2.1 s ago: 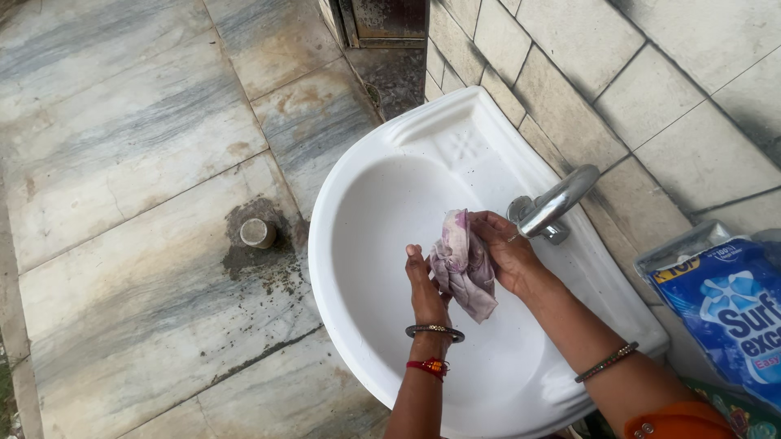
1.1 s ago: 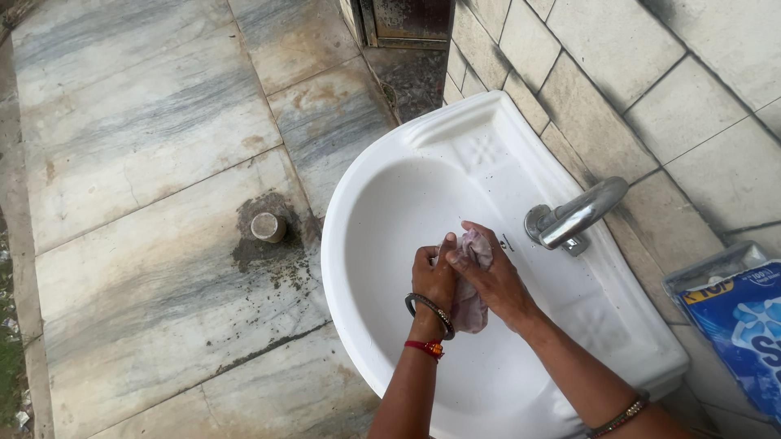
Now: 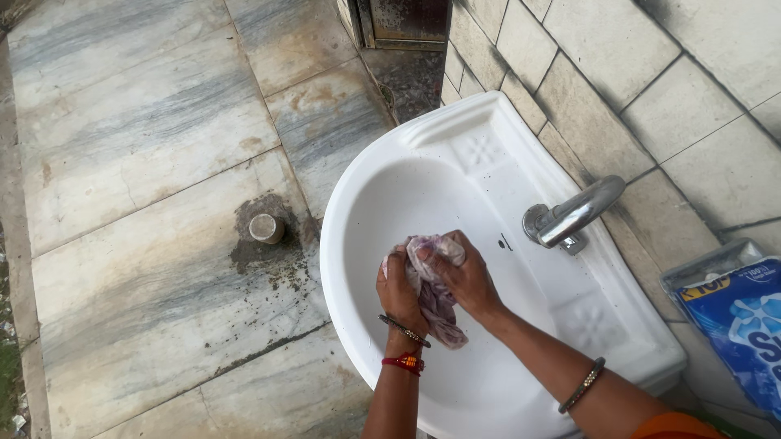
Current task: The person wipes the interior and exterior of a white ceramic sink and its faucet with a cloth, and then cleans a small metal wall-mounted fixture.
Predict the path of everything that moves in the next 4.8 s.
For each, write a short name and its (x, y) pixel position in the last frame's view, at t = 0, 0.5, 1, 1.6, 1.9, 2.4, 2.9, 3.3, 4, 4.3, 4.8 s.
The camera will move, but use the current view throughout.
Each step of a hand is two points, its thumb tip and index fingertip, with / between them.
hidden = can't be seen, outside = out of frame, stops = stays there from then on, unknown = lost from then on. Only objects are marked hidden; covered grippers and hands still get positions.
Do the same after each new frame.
purple and white cloth: (432, 280) (444, 246) (446, 270) (466, 313) (440, 238) (447, 237) (448, 234) (430, 209) (465, 292) (439, 224) (436, 241)
left hand: (398, 251)/(412, 246) (411, 223)/(424, 242) (397, 239)/(408, 249) (400, 252)/(396, 258) (399, 246)/(395, 251) (401, 245)/(396, 249) (404, 248)/(395, 248) (394, 262)/(391, 246) (398, 270)/(401, 260) stops
right hand: (422, 256)/(429, 244) (438, 224)/(447, 231) (460, 302)/(460, 278) (426, 313)/(425, 281) (438, 249)/(445, 234) (436, 273)/(448, 255) (449, 274)/(449, 255) (439, 235)/(441, 211) (435, 293)/(441, 289) (459, 224)/(457, 200) (417, 234)/(420, 192)

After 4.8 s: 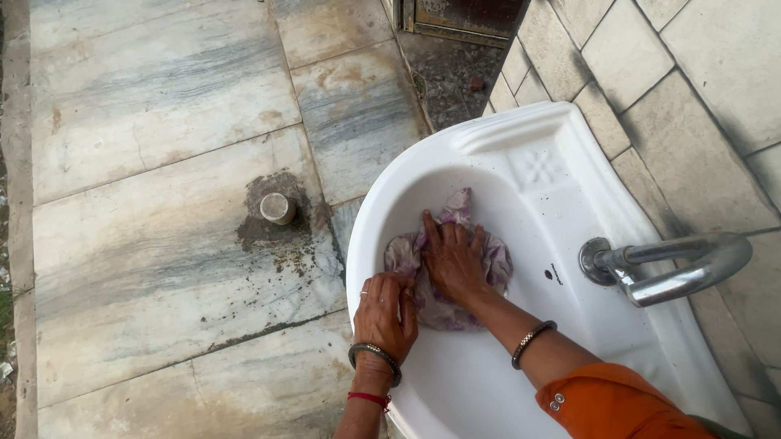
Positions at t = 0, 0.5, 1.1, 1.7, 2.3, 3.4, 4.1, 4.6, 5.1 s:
purple and white cloth: (444, 262) (452, 323) (506, 171) (514, 162) (493, 180) (517, 165) (523, 190) (503, 159) (488, 146)
left hand: (404, 295)/(405, 286) (397, 297)/(402, 288) (395, 305)/(400, 297) (396, 315)/(400, 309) (393, 315)/(397, 308) (399, 311)/(402, 304) (394, 306)/(397, 300) (389, 309)/(392, 303) (394, 303)/(396, 297)
right hand: (424, 254)/(430, 210) (455, 305)/(456, 287) (493, 212)/(520, 174) (521, 182)/(539, 160) (508, 200)/(528, 171) (524, 182)/(542, 158) (514, 208)/(524, 181) (505, 167)/(525, 143) (503, 159)/(525, 138)

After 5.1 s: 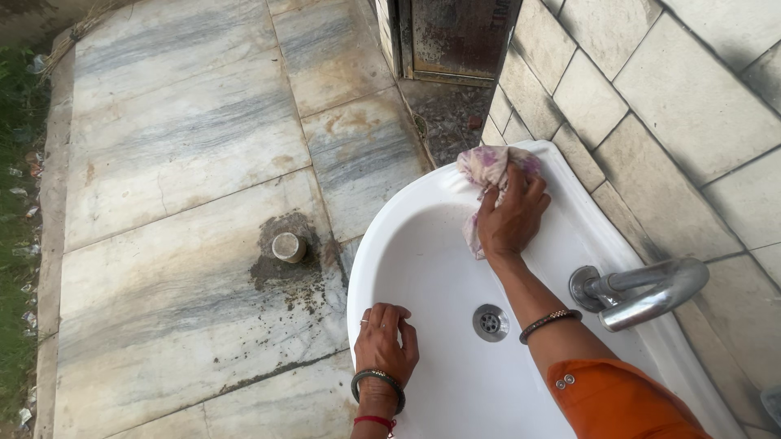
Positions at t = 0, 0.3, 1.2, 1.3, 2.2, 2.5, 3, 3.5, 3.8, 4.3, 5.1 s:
purple and white cloth: (491, 176) (503, 188) (397, 192) (354, 248) (380, 191) (350, 254) (433, 381) (430, 397) (466, 379) (451, 370) (456, 388)
left hand: (401, 325)/(403, 318) (403, 324)/(407, 318) (404, 309)/(407, 303) (396, 312)/(398, 306) (360, 284)/(334, 278) (361, 287)/(328, 280) (365, 287)/(353, 268) (400, 307)/(405, 305) (403, 342)/(407, 331) (403, 350)/(394, 313) (396, 324)/(397, 315)
right hand: (504, 188)/(524, 169) (493, 205)/(502, 182) (412, 219)/(411, 192) (381, 254)/(368, 231) (385, 218)/(388, 191) (367, 272)/(365, 246) (447, 408)/(440, 370) (421, 398)/(429, 367) (464, 398)/(473, 360) (431, 373)/(439, 329) (447, 407)/(454, 375)

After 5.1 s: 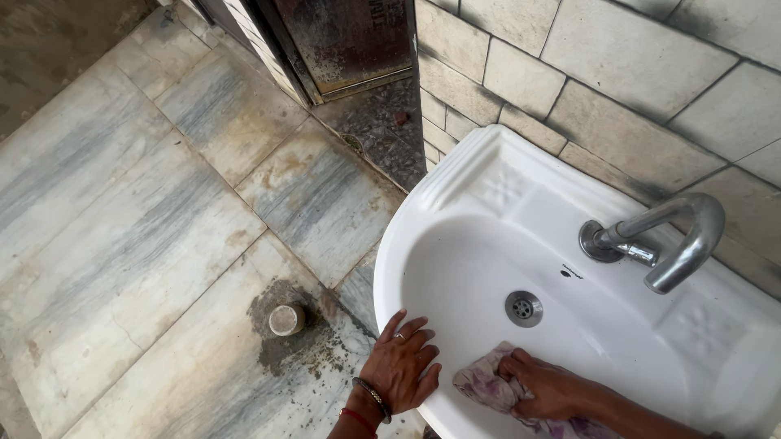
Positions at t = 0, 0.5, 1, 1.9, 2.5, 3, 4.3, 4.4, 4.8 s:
purple and white cloth: (510, 388) (455, 320) (384, 245) (452, 89) (461, 106) (438, 109) (430, 109) (446, 107) (423, 123)
left hand: (430, 363)/(426, 351) (388, 286)/(384, 280) (353, 205)/(367, 196) (389, 108)/(410, 79) (411, 106)/(428, 95) (425, 87)/(447, 79) (431, 79)/(452, 75) (429, 79)/(450, 76) (430, 79)/(447, 84)
right hand: (511, 412)/(502, 375) (444, 336)/(461, 314) (366, 235)/(396, 239) (440, 93)/(461, 91) (444, 111)/(463, 114) (421, 108)/(442, 105) (417, 111)/(444, 102) (438, 112)/(463, 105) (424, 116)/(449, 113)

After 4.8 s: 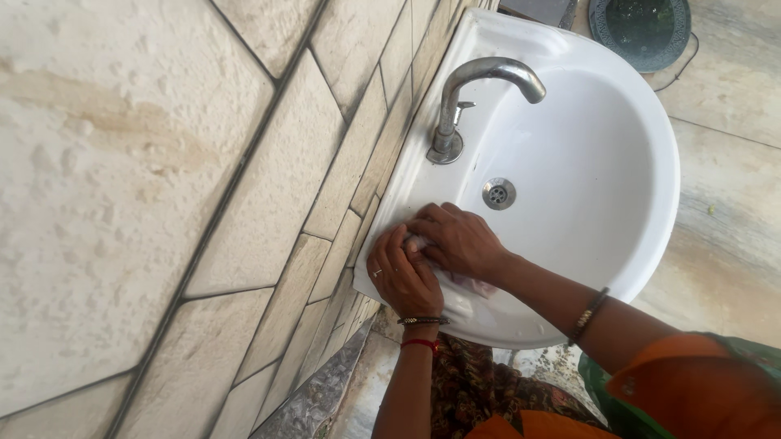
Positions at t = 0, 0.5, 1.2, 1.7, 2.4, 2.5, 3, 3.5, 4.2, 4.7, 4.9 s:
purple and white cloth: (427, 251) (438, 268) (437, 284) (579, 277) (510, 297) (584, 278) (502, 304) (523, 312) (515, 297) (593, 230) (538, 289)
left hand: (405, 241)/(397, 224) (417, 259)/(419, 247) (414, 242)/(407, 264) (413, 244)/(404, 260) (398, 233)/(405, 239) (412, 236)/(412, 244) (416, 239)/(409, 250) (414, 241)/(401, 258) (420, 243)/(409, 261) (413, 247)/(400, 265) (411, 251)/(399, 262)
right hand: (418, 252)/(406, 227) (449, 280)/(447, 252) (436, 294)/(437, 262) (562, 312)/(569, 282) (504, 316)/(512, 288) (583, 289)/(600, 265) (496, 329)/(502, 300) (511, 332)/(526, 304) (509, 321)/(520, 298) (587, 242)/(598, 218) (550, 301)/(560, 276)

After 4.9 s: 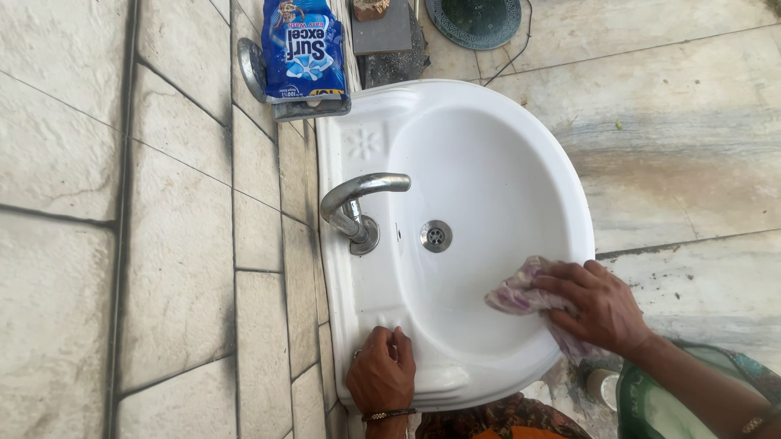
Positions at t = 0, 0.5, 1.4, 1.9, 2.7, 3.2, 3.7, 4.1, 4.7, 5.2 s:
purple and white cloth: (532, 293) (513, 153) (738, 231) (346, 154) (431, 99) (386, 110) (407, 122) (347, 177) (355, 166) (360, 166)
left hand: (399, 329)/(394, 345) (414, 264)/(405, 220) (417, 262)/(402, 215) (410, 262)/(395, 220) (409, 260)/(392, 215) (412, 228)/(397, 194) (416, 232)/(401, 198) (414, 228)/(399, 202) (479, 173)/(475, 160) outside
right hand: (549, 299)/(544, 269) (517, 160)/(509, 136) (743, 220)/(727, 215) (365, 166)/(350, 150) (431, 77)/(447, 71) (366, 89)/(373, 74) (336, 137)/(327, 111) (367, 177)/(346, 168) (373, 178)/(357, 161) (364, 185)/(360, 161)

